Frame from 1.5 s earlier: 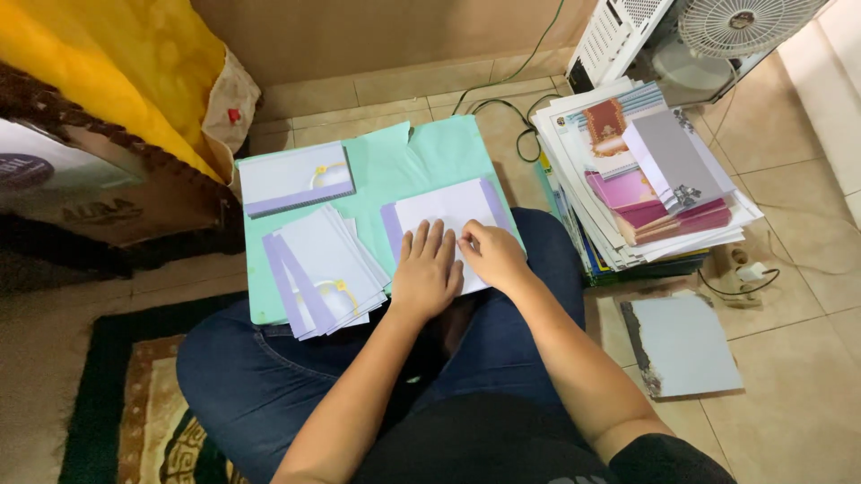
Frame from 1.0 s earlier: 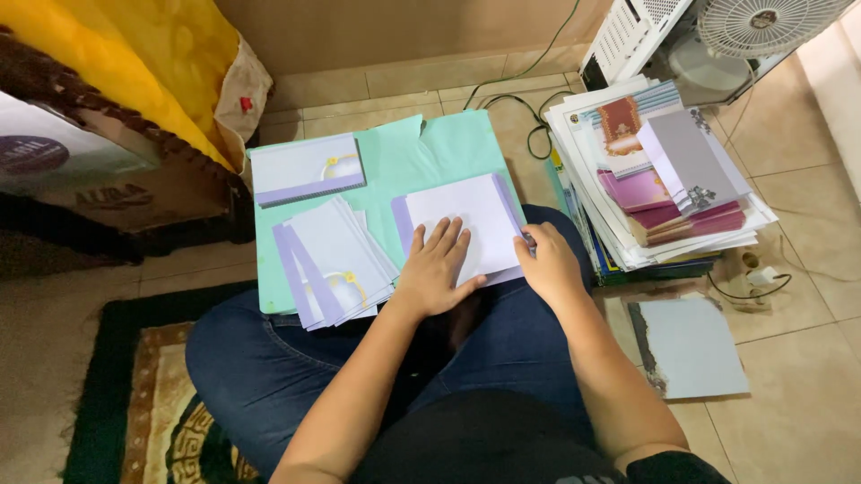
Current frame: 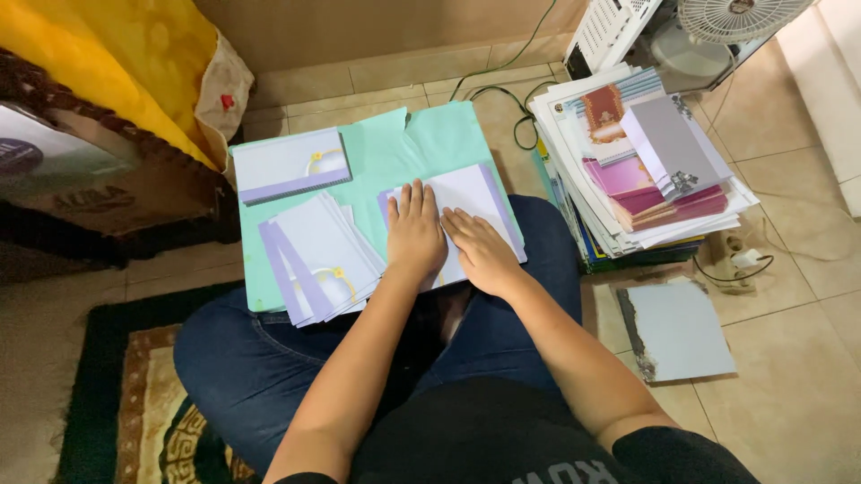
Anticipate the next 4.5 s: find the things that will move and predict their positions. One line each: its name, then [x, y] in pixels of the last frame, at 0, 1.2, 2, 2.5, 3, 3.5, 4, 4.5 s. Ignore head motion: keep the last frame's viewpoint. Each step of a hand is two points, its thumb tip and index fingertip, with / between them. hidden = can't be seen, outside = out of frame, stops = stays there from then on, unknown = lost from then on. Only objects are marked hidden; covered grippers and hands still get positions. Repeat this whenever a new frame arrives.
right hand: [462, 248]/[440, 218] [460, 239]/[443, 207] [451, 221]/[438, 191] [454, 229]/[441, 199] [462, 247]/[447, 216] [453, 235]/[440, 206] [448, 218]/[435, 188] [461, 246]/[445, 217]

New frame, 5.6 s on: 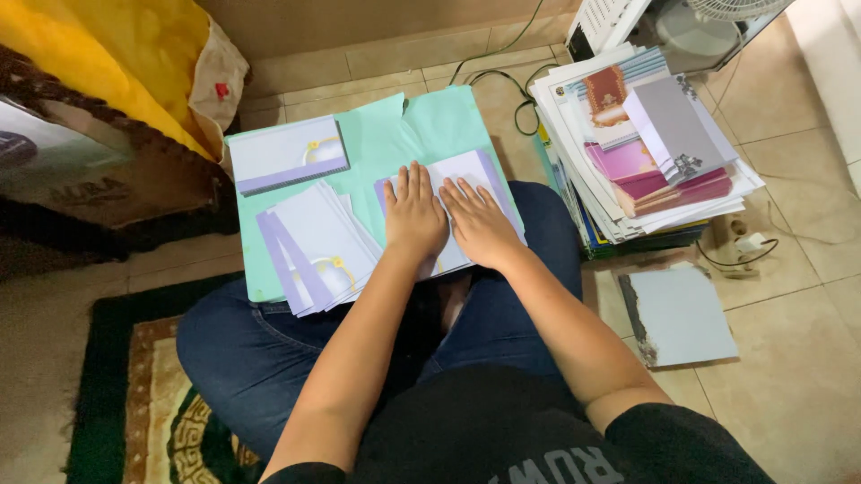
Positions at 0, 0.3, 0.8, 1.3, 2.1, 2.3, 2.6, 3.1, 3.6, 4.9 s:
white and lavender invitation card: [414, 226] [415, 223] [412, 225] [411, 223] [326, 240] stops
left hand: [434, 200]/[422, 171] [444, 219]/[429, 187] [434, 199]/[422, 170] [475, 266]/[451, 216] [346, 271]/[371, 235] [372, 281]/[379, 254] [454, 221]/[448, 184] [478, 244]/[447, 192] [483, 255]/[449, 198] [466, 214]/[446, 196]
right hand: [456, 223]/[440, 192] [456, 224]/[439, 191] [458, 229]/[441, 197] [447, 194]/[419, 171] [444, 186]/[429, 172] [441, 187]/[430, 177] [444, 179]/[443, 185] [485, 209]/[487, 190] [494, 212]/[509, 206] [504, 199]/[492, 185]

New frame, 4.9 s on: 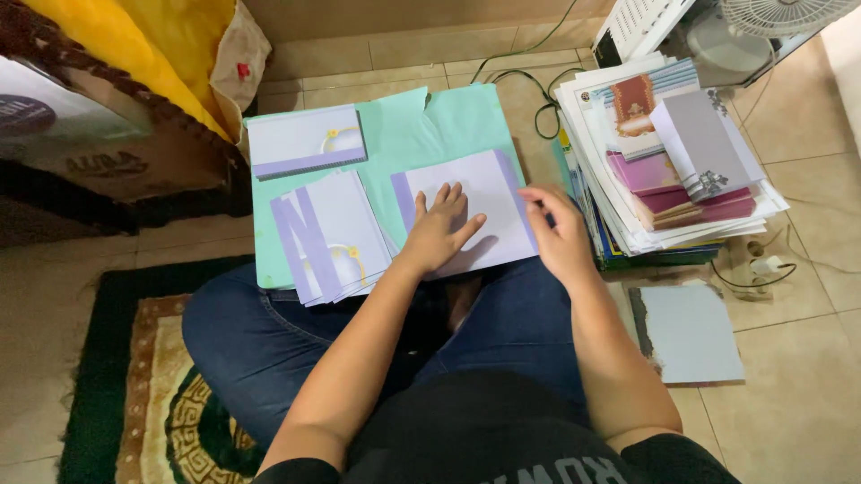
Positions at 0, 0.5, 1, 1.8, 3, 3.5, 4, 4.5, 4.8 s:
white and lavender invitation card: [464, 215] [462, 214] [447, 217] [440, 214] [438, 227] stops
left hand: [488, 217]/[466, 197] [475, 230]/[469, 199] [468, 203]/[465, 196] [453, 211]/[431, 168] [452, 192]/[443, 162] stops
right hand: [528, 205]/[518, 190] [517, 213]/[524, 203] [494, 234]/[473, 228] [477, 230]/[463, 202] [479, 243]/[466, 210] [474, 224]/[461, 195] [464, 195]/[452, 166] [473, 220]/[457, 189] [470, 215]/[457, 182]

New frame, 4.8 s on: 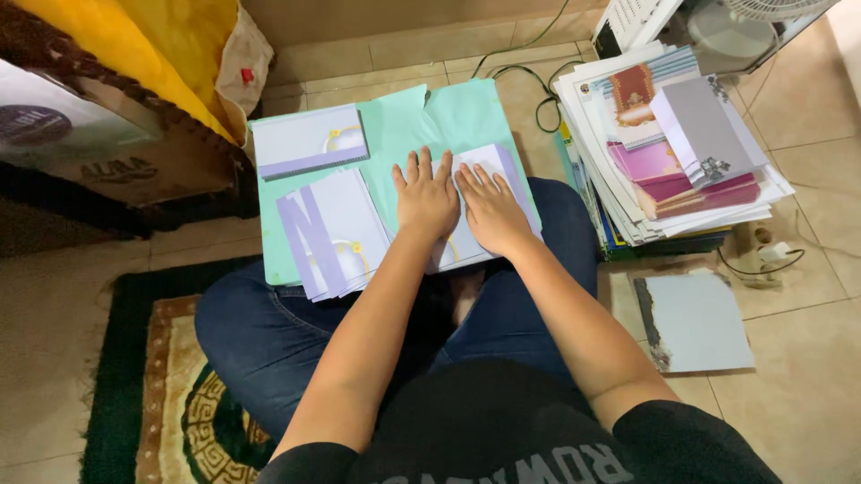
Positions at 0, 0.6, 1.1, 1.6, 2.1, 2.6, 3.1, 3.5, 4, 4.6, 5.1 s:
left hand: [449, 181]/[446, 155] [463, 221]/[453, 187] [462, 222]/[454, 188] [460, 221]/[452, 188] [461, 221]/[447, 188] [461, 222]/[446, 185] [462, 224]/[445, 185] [463, 224]/[446, 185] [462, 224]/[446, 188] [465, 224]/[447, 189] [466, 224]/[455, 192]
right hand: [469, 206]/[456, 175] [460, 183]/[444, 157] [474, 215]/[458, 185] [469, 210]/[451, 181] [464, 201]/[441, 172] [479, 227]/[458, 196] [454, 185]/[438, 156] [475, 223]/[455, 192] [464, 202]/[446, 174] [457, 190]/[440, 162] [475, 217]/[456, 191]

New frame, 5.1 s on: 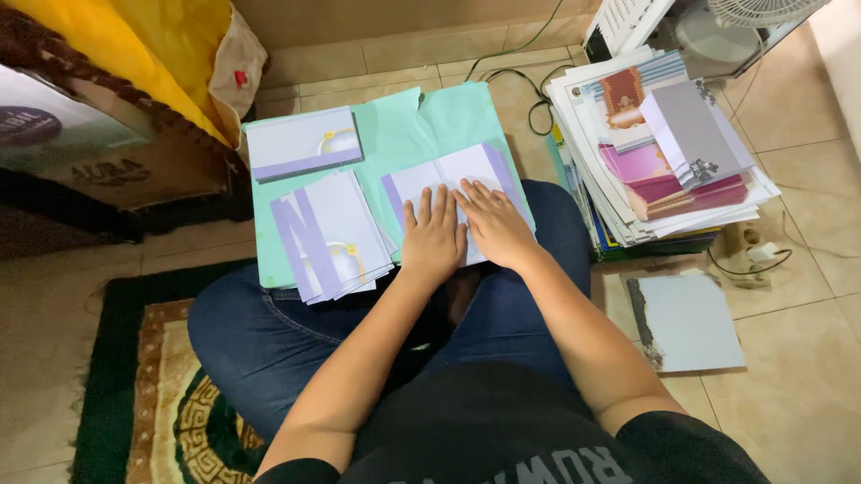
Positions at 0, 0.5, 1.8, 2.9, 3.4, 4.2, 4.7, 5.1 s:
white and lavender invitation card: [422, 221] [430, 228] [337, 231] stops
white and lavender invitation card: hidden [454, 206] [454, 206] [449, 206] [460, 201] [437, 215] stops
left hand: [463, 227]/[452, 195] [445, 272]/[469, 238] [455, 215]/[434, 184] [457, 203]/[457, 206] [455, 206]/[457, 206] [459, 191]/[458, 162] [453, 186]/[445, 158] [455, 187]/[445, 159]
right hand: [471, 220]/[452, 194] [476, 206]/[458, 187] [491, 196]/[484, 179] [477, 206]/[461, 200] [437, 249]/[422, 235] [484, 240]/[465, 211] [472, 207]/[460, 176] [472, 206]/[461, 176]

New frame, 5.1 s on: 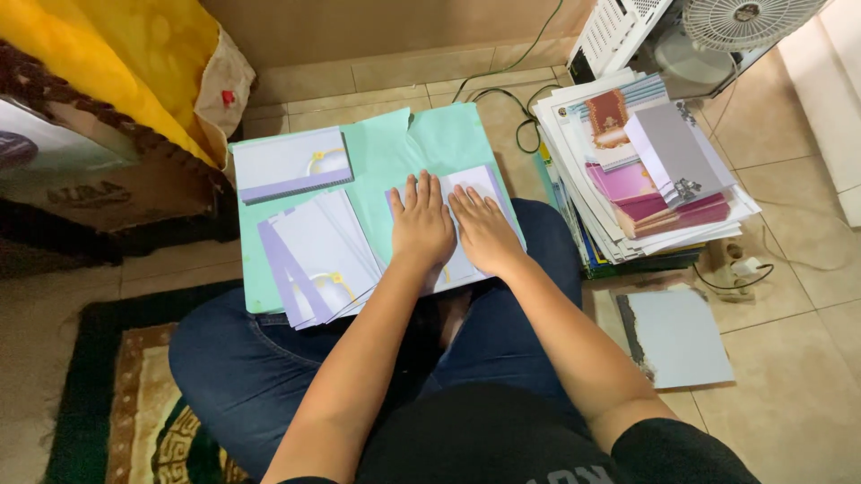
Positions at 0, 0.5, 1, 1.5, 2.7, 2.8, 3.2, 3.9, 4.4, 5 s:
left hand: [444, 208]/[433, 181] [444, 207]/[434, 179] [443, 208]/[437, 180] [446, 207]/[439, 181] [449, 225]/[443, 195] [445, 217]/[442, 188] [448, 223]/[443, 194] [444, 226]/[438, 196] [448, 223]/[441, 194] [472, 267]/[461, 223]
right hand: [461, 227]/[449, 196] [468, 248]/[455, 217] [463, 236]/[451, 205] [459, 217]/[447, 187] [458, 222]/[446, 192] [458, 230]/[447, 200] [463, 234]/[452, 203] [456, 213]/[444, 184] [467, 241]/[453, 209] [465, 200]/[448, 175]

